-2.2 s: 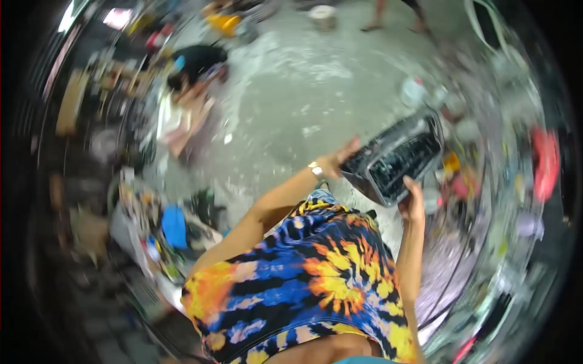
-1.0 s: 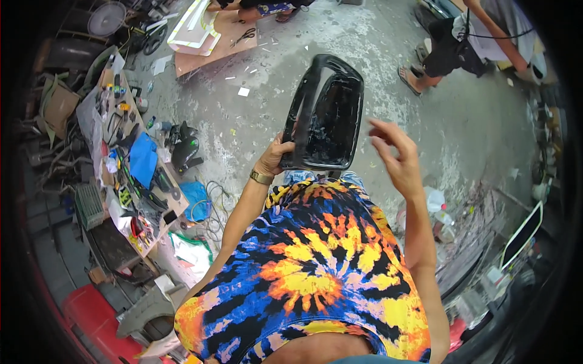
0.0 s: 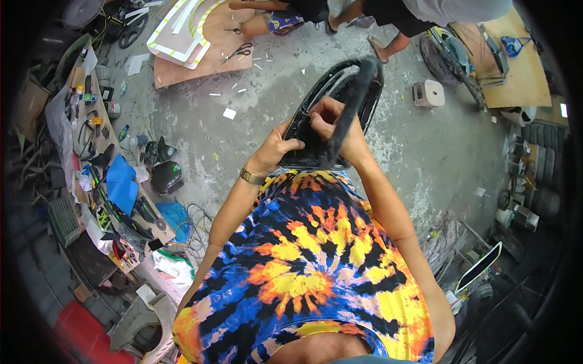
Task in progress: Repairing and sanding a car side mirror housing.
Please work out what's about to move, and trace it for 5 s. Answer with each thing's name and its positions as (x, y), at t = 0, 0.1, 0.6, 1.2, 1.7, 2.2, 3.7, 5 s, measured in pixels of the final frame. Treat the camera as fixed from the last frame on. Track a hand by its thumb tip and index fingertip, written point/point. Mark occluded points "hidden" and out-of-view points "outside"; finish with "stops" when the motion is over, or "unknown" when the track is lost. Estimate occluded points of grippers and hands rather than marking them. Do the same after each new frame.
black car side mirror housing: (335, 111) (332, 111) (332, 134) (327, 147) (343, 176) (357, 203) (335, 222) (327, 234)
left hand: (302, 146)/(312, 118) (302, 150)/(312, 123) (305, 176)/(310, 140) (297, 145)/(302, 140) (310, 160)/(310, 157) (319, 195)/(321, 190) (301, 215)/(305, 213) (294, 224)/(303, 222)
right hand: (316, 118)/(318, 117) (327, 129)/(329, 124) (370, 126)/(345, 111) (349, 134)/(339, 108) (360, 166)/(354, 129) (378, 170)/(352, 164) (351, 199)/(327, 189) (344, 214)/(320, 201)

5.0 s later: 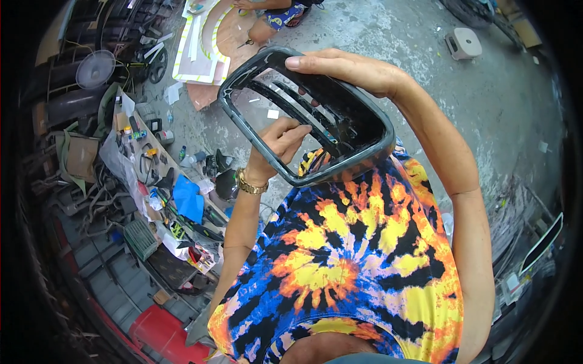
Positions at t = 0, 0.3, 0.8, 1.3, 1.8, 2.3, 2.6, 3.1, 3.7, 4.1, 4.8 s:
black car side mirror housing: (312, 116) (313, 112) (317, 118) (316, 115) (313, 124) (312, 128) (313, 131) (317, 125) (314, 125) (318, 124) (322, 117)
left hand: (301, 135)/(306, 126) (302, 134)/(303, 129) (302, 137)/(305, 132) (296, 132)/(298, 126) (303, 137)/(303, 134) (304, 137)/(302, 133) (304, 139)/(300, 135) (297, 130)/(295, 130) (299, 137)/(300, 133) (267, 121)/(269, 129) (246, 103)/(250, 92)
right hand: (293, 66)/(293, 83) (299, 61)/(295, 71) (303, 70)/(297, 81) (307, 61)/(302, 80) (302, 77)/(303, 91) (296, 83)/(296, 95) (293, 87)/(297, 95) (305, 81)/(303, 91) (306, 76)/(307, 91) (315, 70)/(308, 92) (326, 69)/(311, 87)

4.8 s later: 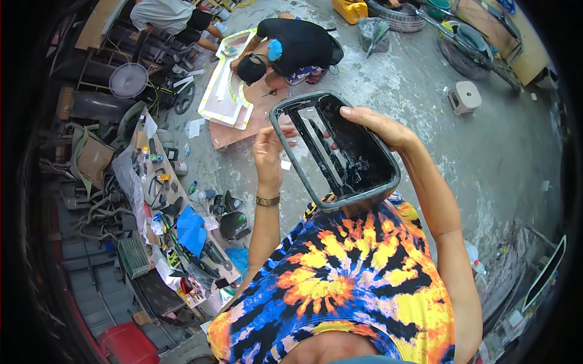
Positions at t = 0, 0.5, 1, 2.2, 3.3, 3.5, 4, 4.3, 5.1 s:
black car side mirror housing: (337, 150) (342, 150) (349, 143) (306, 183) (293, 248) (281, 244) (242, 221) (241, 218) (215, 223)
left hand: (276, 134)/(280, 127) (323, 128)/(306, 109) (293, 124)/(308, 111) (295, 272)/(304, 266) (281, 278)/(288, 261) (275, 279)/(278, 263) (246, 224)/(246, 212) (217, 248)/(213, 224) (204, 227)/(201, 214)
right hand: (343, 110)/(330, 127) (352, 108)/(340, 125) (361, 106)/(348, 121) (290, 156)/(306, 161) (260, 247)/(252, 238) (246, 197)/(230, 196) (232, 207)/(235, 199) (204, 195)/(208, 184) (198, 206)/(209, 193)

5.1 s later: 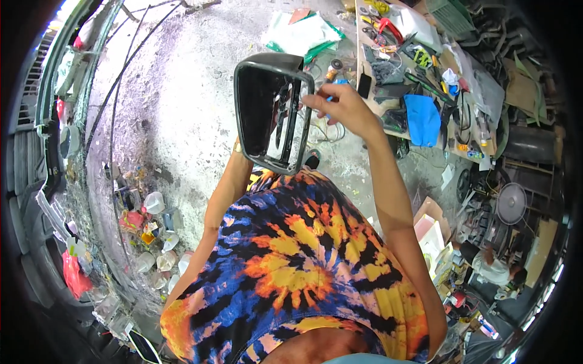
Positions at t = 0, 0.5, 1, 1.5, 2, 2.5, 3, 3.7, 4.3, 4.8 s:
black car side mirror housing: (271, 111) (258, 111) (248, 94) (257, 90) (263, 98) (277, 116) (283, 111) (308, 122) (323, 117) (325, 115)
left hand: (266, 98)/(281, 86) (255, 93)/(261, 77) (217, 84)/(241, 69) (210, 93)/(241, 74) (216, 95)/(248, 78) (234, 98)/(266, 83) (235, 100)/(266, 90) (300, 160)/(296, 163) (299, 135)/(297, 132) (290, 154)/(300, 130)
right hand: (304, 104)/(315, 110) (288, 97)/(300, 106) (288, 150)/(299, 147) (272, 160)/(264, 121) (288, 168)/(270, 138) (272, 73)/(272, 43) (300, 114)/(296, 99) (328, 121)/(315, 105) (351, 120)/(336, 97) (362, 113)/(345, 93)

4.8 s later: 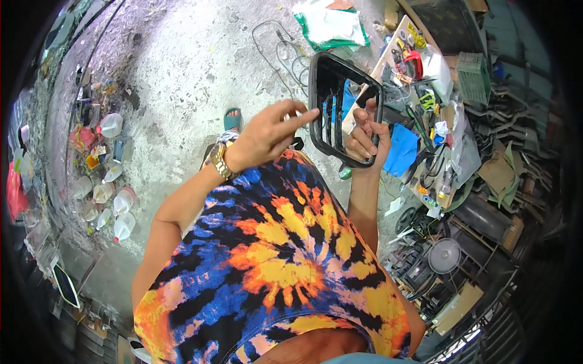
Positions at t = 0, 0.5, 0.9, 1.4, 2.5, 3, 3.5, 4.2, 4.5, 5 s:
black car side mirror housing: (343, 107) (345, 97) (341, 97) (326, 75) (189, 51) (186, 80) (183, 89) (173, 87) (171, 86) (177, 69)
left hand: (290, 127)/(317, 110) (295, 138)/(329, 130) (267, 62)/(270, 58) (231, 154)/(241, 152) (153, 77)/(178, 54) (159, 94)/(172, 75) (165, 111)/(173, 90) (144, 127)/(159, 98) (144, 124)/(159, 96) (138, 110)/(152, 85)
right hand: (377, 124)/(374, 99) (385, 113)/(382, 87) (381, 112)/(374, 85) (371, 87)/(360, 56) (224, 50)/(215, 57) (212, 42)/(215, 43) (184, 109)/(195, 104) (208, 76)/(205, 83) (225, 92)/(217, 86) (181, 42)/(180, 47)

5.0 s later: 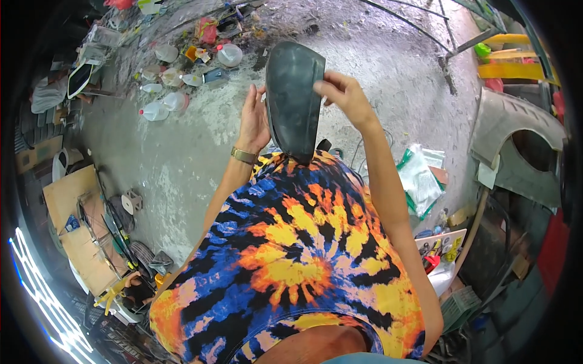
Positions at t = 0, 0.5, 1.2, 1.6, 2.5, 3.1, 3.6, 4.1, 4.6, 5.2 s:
black car side mirror housing: (295, 96) (293, 96) (298, 99) (292, 103) (286, 97) (283, 100) (280, 115) (281, 103) (279, 111) (274, 110)
left hand: (250, 84)/(274, 82) (255, 85)/(275, 83) (262, 85)/(282, 86) (260, 89)/(278, 92) (242, 79)/(272, 81) (237, 81)/(273, 84) (242, 90)/(277, 98) (238, 92)/(276, 94) (239, 100)/(276, 102) (236, 104)/(269, 104)
right hand: (314, 90)/(312, 88) (302, 155)/(301, 147) (320, 96)/(318, 103) (307, 157)/(305, 147) (317, 116)/(306, 106) (308, 125)/(300, 110) (308, 112)/(300, 122) (308, 134)/(300, 127) (295, 140)/(289, 126) (298, 121)/(296, 136)

